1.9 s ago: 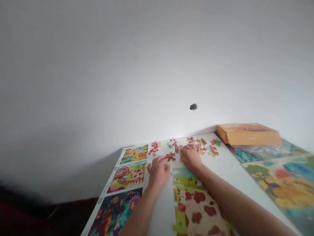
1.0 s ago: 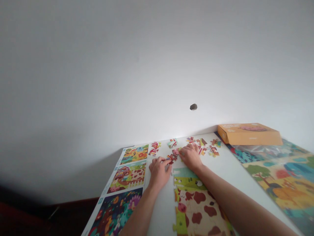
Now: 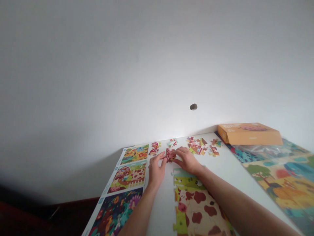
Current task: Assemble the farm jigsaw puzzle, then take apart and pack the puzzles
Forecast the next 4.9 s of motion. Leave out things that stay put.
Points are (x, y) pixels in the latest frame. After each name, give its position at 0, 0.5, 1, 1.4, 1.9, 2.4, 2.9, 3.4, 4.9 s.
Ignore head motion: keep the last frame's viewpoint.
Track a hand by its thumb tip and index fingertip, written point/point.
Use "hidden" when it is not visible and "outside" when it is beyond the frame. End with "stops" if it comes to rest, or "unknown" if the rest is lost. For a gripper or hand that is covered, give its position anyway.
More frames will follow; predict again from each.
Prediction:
mint puzzle piece with red corner: hidden hidden hidden (181, 153) (180, 152) (172, 157) stops
right hand: (173, 160)/(171, 156) (175, 160)/(172, 153) (175, 160)/(173, 155) (181, 155)/(182, 149) (181, 155)/(182, 147) (174, 162)/(171, 153) (174, 162)/(170, 153) (175, 159)/(171, 156) (178, 157)/(176, 160)

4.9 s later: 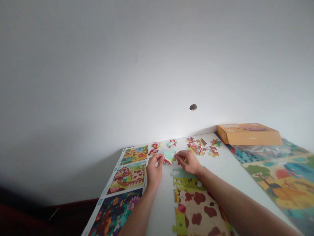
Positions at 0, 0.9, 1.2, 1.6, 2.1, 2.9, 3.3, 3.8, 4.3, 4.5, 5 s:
partly assembled cow puzzle section: (197, 205) (197, 205) (198, 205) (206, 205) stops
mint puzzle piece with red corner: (169, 157) (171, 170) (170, 171) (172, 171) (175, 176) (173, 175) stops
left hand: (163, 157)/(163, 156) (165, 166)/(167, 165) (163, 167)/(165, 166) (165, 167)/(167, 168) (169, 169)/(170, 171) (175, 180)/(176, 174) (175, 179)/(174, 176) (174, 181)/(174, 177) (174, 180)/(175, 177) (174, 180)/(175, 177) (175, 179)/(176, 175)
right hand: (177, 158)/(175, 160) (178, 167)/(174, 167) (177, 172)/(174, 166) (184, 194)/(180, 168) (184, 185)/(179, 170) (189, 190)/(177, 181) (190, 192)/(176, 180) (189, 190)/(177, 171) (188, 186)/(178, 168) (188, 186)/(178, 170) (189, 187)/(178, 173)

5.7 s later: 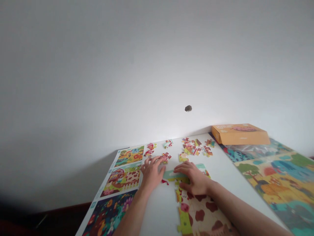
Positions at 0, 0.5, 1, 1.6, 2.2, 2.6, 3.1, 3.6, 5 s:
mint puzzle piece with red stripe: (166, 146) (166, 146) (166, 146) (166, 146) (166, 146) (166, 146) (173, 153) (166, 151) hidden
left hand: (163, 166)/(165, 158) (160, 165)/(160, 162) (158, 164)/(158, 164) (161, 164)/(165, 155) (171, 149)/(171, 143) (165, 150)/(167, 147) (172, 156)/(170, 150) (164, 147)/(165, 145) (172, 147)/(171, 141)

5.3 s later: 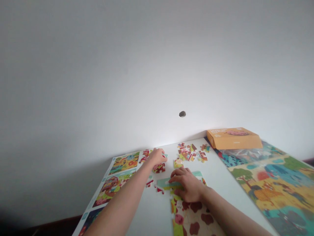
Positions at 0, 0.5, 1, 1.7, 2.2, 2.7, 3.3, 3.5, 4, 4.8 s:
barn roof peak puzzle piece: (164, 157) (160, 161) (150, 177) (153, 177) (154, 188) (153, 189) (153, 190) (153, 190) (153, 189) (159, 182)
mint puzzle piece with red stripe: (150, 182) (150, 182) (150, 182) (150, 182) (150, 182) (150, 182) (150, 182) (150, 182) (150, 182) (147, 172)
left hand: (164, 159)/(164, 153) (159, 164)/(161, 158) (156, 170)/(155, 171) (156, 170)/(159, 165) (153, 200)/(159, 183) (152, 202)/(157, 188) (152, 200)/(158, 189) (153, 200)/(157, 189) (156, 192)/(161, 185) (149, 175)/(150, 167)

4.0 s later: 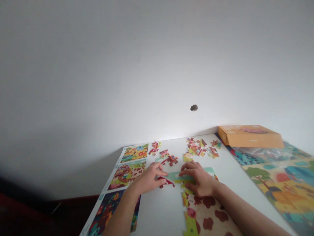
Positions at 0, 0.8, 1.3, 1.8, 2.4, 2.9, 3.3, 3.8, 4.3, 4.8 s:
partly assembled cow puzzle section: (208, 208) (208, 208) (208, 207) (214, 199) (213, 197) stops
barn roof peak puzzle piece: (162, 180) (168, 173) stops
mint puzzle piece with red stripe: (161, 161) (159, 163) (159, 167) (161, 163) (161, 163) (160, 162) (155, 164) (154, 163) (155, 164) (158, 171)
left hand: (165, 182)/(170, 176) (158, 166)/(159, 159) (161, 170)/(163, 162) (166, 174)/(171, 169) (165, 172)/(170, 168) (161, 166)/(165, 165) (156, 164)/(155, 159) (154, 166)/(155, 161) (151, 166)/(158, 159) (156, 171)/(165, 166)
right hand: (189, 187)/(180, 177) (189, 187)/(180, 178) (188, 186)/(181, 179) (193, 179)/(187, 172) (192, 179)/(188, 169) (189, 174)/(189, 163) (189, 168)/(189, 161) stops

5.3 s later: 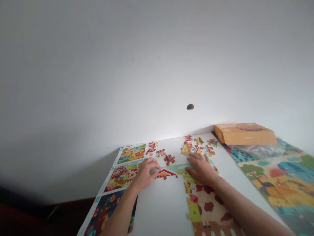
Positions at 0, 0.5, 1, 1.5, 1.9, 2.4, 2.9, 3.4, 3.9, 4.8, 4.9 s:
left hand: (156, 172)/(161, 171) (158, 172)/(160, 174) (156, 175)/(161, 173) (155, 176)/(164, 168) (156, 176)/(165, 168) stops

